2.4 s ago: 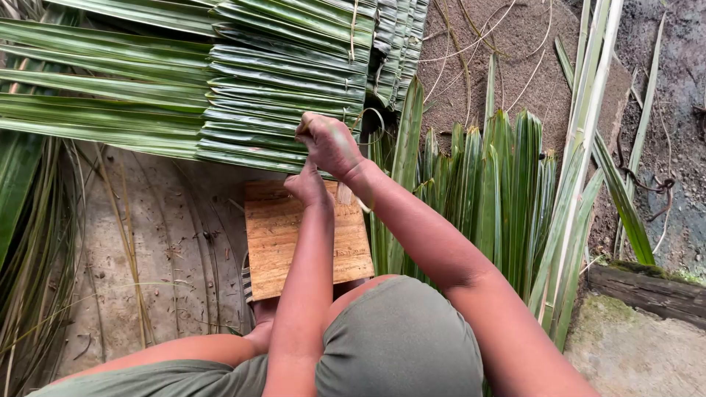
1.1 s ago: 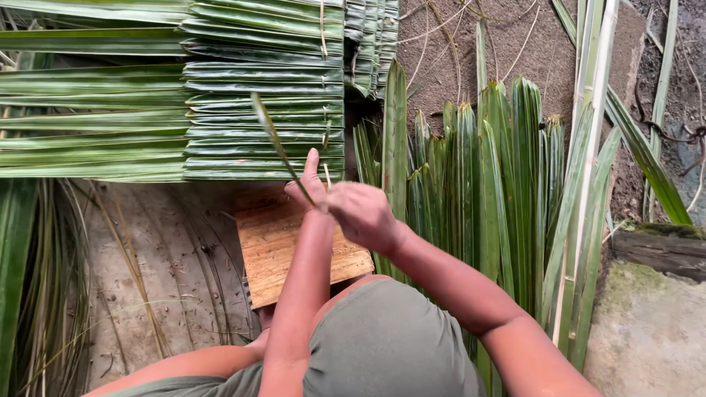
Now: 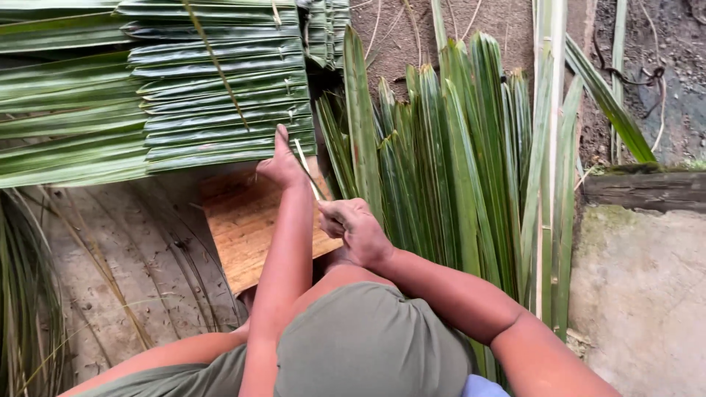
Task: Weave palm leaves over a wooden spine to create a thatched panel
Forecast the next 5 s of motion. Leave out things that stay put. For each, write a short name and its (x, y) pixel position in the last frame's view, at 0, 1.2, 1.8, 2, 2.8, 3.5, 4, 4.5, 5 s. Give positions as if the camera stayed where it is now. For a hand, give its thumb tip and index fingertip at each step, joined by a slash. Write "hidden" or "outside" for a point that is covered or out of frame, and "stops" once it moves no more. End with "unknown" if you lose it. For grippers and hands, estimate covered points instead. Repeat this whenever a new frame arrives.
long thin stitching strip: (320, 193) (263, 58) (304, 70) stops
long green palm leaves: hidden hidden (449, 232) (423, 246) (410, 241) (398, 235) (398, 235) (427, 204) (306, 189)
left hand: (283, 122)/(285, 146) (264, 157)/(292, 164) (372, 204)/(381, 190) (372, 190)/(376, 193) (381, 187)/(376, 192) (376, 194)/(369, 190) (378, 188)/(371, 183) (366, 189)/(355, 179) (224, 176)/(206, 181)
right hand: (321, 204)/(341, 231) (390, 220)/(411, 208) (420, 209)/(416, 192) (398, 229)/(396, 220) (409, 199)/(417, 198) (389, 203)/(397, 199) (386, 206)/(395, 203) (404, 201)/(407, 198) (329, 191)/(329, 185)

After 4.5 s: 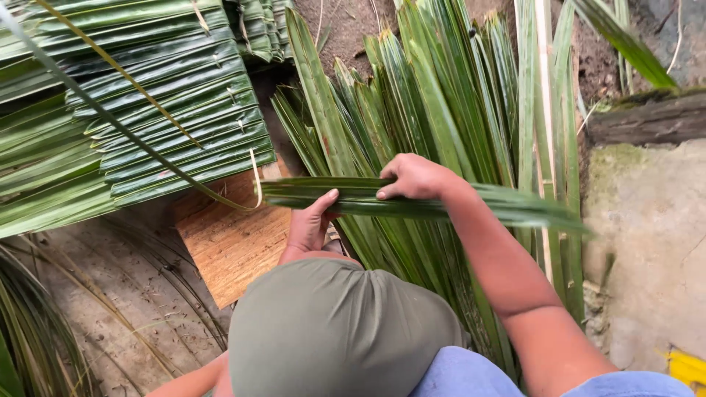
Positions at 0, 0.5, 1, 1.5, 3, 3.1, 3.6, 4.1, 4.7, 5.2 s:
long green palm leaves: (408, 198) (271, 208) (282, 180) (304, 169) (290, 182) (289, 184) (288, 187) (282, 187) (279, 189) (275, 188)
left hand: (339, 193)/(327, 182) (172, 217)/(159, 221) (197, 199)/(192, 203) (207, 189)/(209, 200) (234, 187)/(247, 195) (232, 186)/(228, 192) (231, 190)/(225, 195) (247, 189)/(229, 190) (245, 184)/(230, 188) (242, 185)/(226, 188)
right hand: (382, 200)/(386, 194) (299, 202)/(300, 194) (295, 180)/(303, 168) (289, 167)/(299, 156) (284, 185)/(294, 175) (281, 185)/(291, 175) (278, 187)/(285, 177) (267, 183)/(277, 162) (282, 192)/(276, 178) (285, 192)/(283, 175)

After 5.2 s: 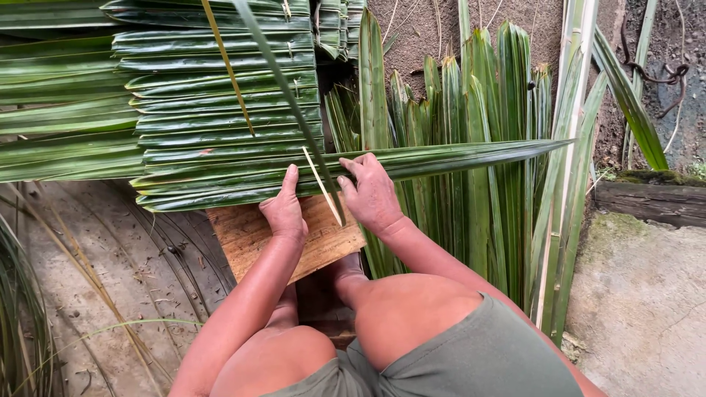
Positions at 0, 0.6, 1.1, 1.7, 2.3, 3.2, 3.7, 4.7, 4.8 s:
long green palm leaves: (329, 174) (332, 172) (324, 170) (236, 184) (214, 191) (195, 195) (195, 213) (190, 207) (187, 207)
left hand: (297, 164)/(277, 164) (299, 168)/(278, 165) (295, 165)/(281, 165) (277, 167)/(318, 188) (186, 228)/(204, 221) (281, 165)/(278, 183) (284, 176)/(281, 192) (277, 173)/(274, 188) (279, 184)/(279, 195)
right hand: (340, 180)/(340, 163) (334, 178)/(338, 170) (307, 168)/(323, 174) (304, 160)/(309, 163) (302, 165)/(307, 166) (316, 160)/(313, 163) (317, 175)/(315, 182) (312, 154)/(317, 150) (312, 152)/(317, 150)

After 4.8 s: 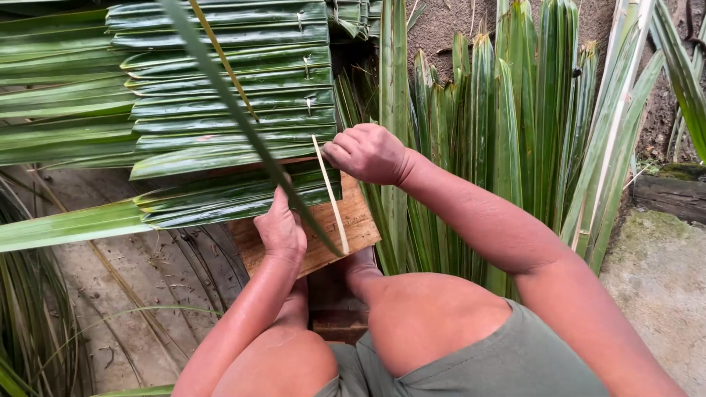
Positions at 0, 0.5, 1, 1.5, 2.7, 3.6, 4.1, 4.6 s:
long green palm leaves: (193, 204) (193, 202) (203, 199) (203, 181) (204, 179) (205, 202) (204, 203) (203, 212)
left hand: (289, 180)/(289, 191) (289, 173)/(280, 179) (295, 167)/(289, 174) (294, 165)/(271, 172) (295, 170)/(288, 175) (306, 208)/(310, 188) (322, 192)/(321, 182) (333, 179)/(327, 178)
right hand: (326, 149)/(330, 146) (348, 148)/(351, 150) (342, 170)/(333, 173) (342, 158)/(334, 162) (330, 206)/(328, 175) (340, 191)/(331, 200) (340, 186)/(336, 200) (342, 184)/(335, 194)

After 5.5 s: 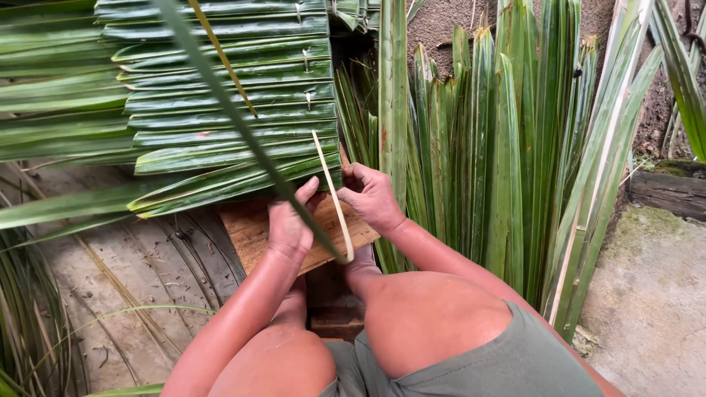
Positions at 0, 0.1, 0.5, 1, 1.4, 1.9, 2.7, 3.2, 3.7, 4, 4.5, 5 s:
long green palm leaves: (193, 194) (191, 196) (192, 195) (190, 198) (195, 184) (194, 180) (193, 193) (194, 187) (193, 186) stops
left hand: (318, 184)/(305, 183) (320, 183)/(305, 186) (325, 176)/(307, 187) (316, 182)/(304, 190) (302, 174)/(296, 183) (310, 166)/(303, 172) (308, 168)/(303, 179) (313, 171)/(293, 167) (314, 168)/(296, 166) (310, 167)/(296, 171) (311, 169)/(297, 171) (310, 164)/(290, 163)
right hand: (332, 192)/(338, 181) (340, 197)/(340, 170) (332, 163)/(336, 157) (336, 162)/(340, 166) (336, 163)/(340, 167) (319, 156)/(321, 154) (334, 192)/(336, 160) (359, 144)/(349, 136) (341, 164)/(342, 165) (340, 161)/(341, 165) (343, 169)/(345, 172) (332, 153)/(336, 138)

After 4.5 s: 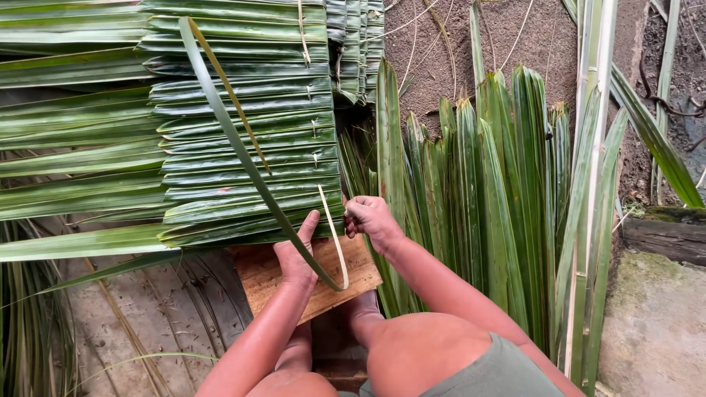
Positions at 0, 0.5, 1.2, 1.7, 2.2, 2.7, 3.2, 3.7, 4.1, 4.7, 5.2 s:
thatched palm leaf panel: (221, 121) (221, 121) (223, 129) (225, 132) (209, 136) stops
long green palm leaves: (212, 228) (209, 227) (209, 231) (214, 224) (195, 224) (195, 222) (191, 225) (191, 224) (184, 231) (190, 223) (187, 219)
left hand: (317, 213)/(304, 215) (315, 208)/(298, 208) (306, 212)/(293, 213) (305, 205)/(284, 203) (288, 199)/(265, 203) (271, 223)/(269, 230) (321, 230)/(319, 236) (322, 222)/(316, 233) (319, 223)/(313, 235) (279, 197)/(264, 203) (277, 197)/(258, 198)
right hand: (345, 212)/(347, 215) (335, 198)/(338, 185) (308, 202)/(312, 192) (312, 203)/(316, 195) (302, 206)/(313, 205) (297, 205)/(301, 199) (298, 205)/(304, 200) (295, 200)/(306, 203) (296, 206)/(312, 209) (300, 201)/(309, 201) (296, 196)/(298, 191)

